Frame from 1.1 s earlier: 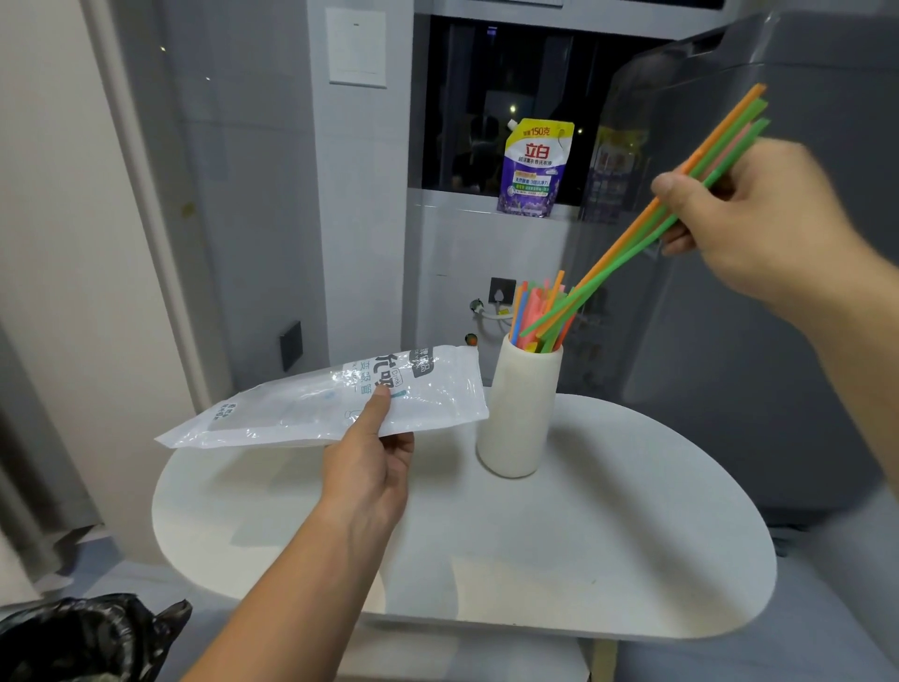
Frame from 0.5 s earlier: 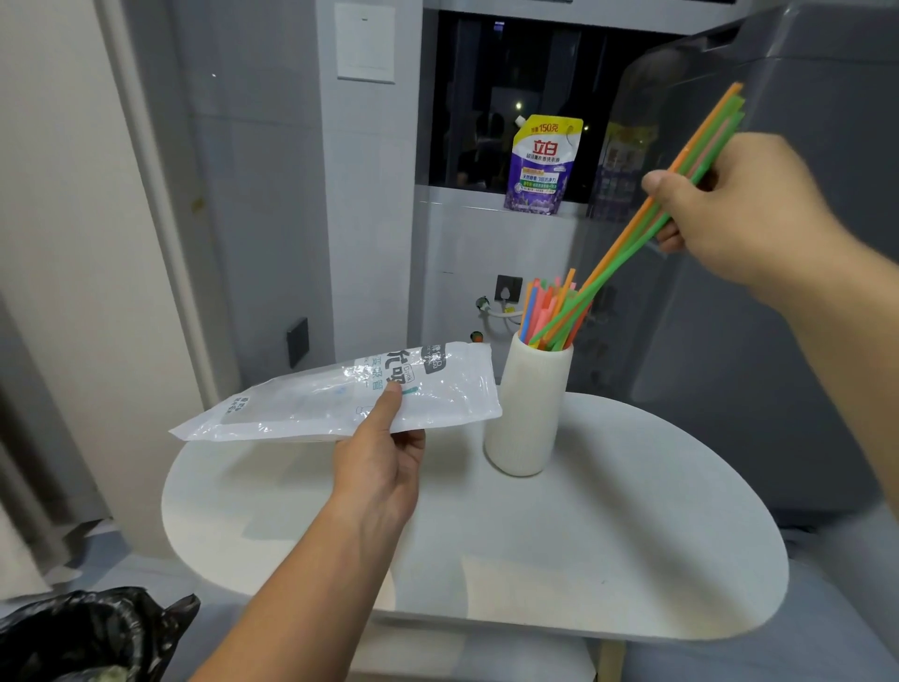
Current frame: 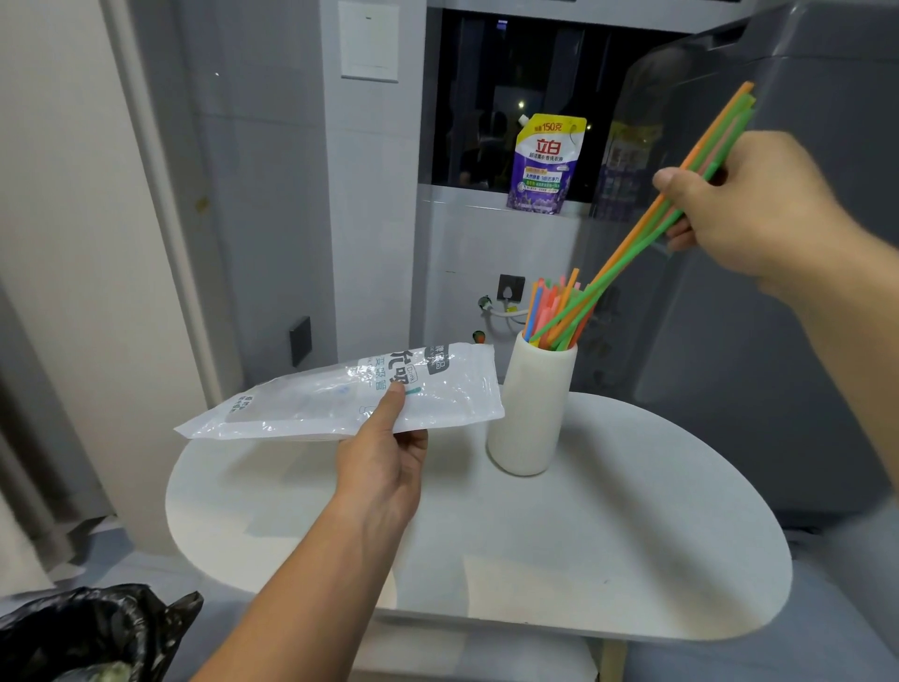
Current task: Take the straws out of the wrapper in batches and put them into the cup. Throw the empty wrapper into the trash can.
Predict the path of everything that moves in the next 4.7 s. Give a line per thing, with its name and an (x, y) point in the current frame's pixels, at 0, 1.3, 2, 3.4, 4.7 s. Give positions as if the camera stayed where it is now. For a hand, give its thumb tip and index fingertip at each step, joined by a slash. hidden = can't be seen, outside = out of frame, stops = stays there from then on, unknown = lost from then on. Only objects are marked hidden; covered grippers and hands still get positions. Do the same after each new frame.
white plastic straw wrapper: (353, 395) (356, 399) (360, 399) (368, 401) outside
bunch of green and orange straws: (650, 224) (595, 222) (565, 276) hidden hidden
left hand: (408, 384)/(396, 374) (409, 385)/(397, 377) (414, 389)/(402, 380) (420, 391)/(410, 381) outside
right hand: (661, 163)/(670, 192) (589, 153)/(608, 170) (553, 224)/(571, 239) (537, 252)/(545, 237) (156, 649)/(141, 678)

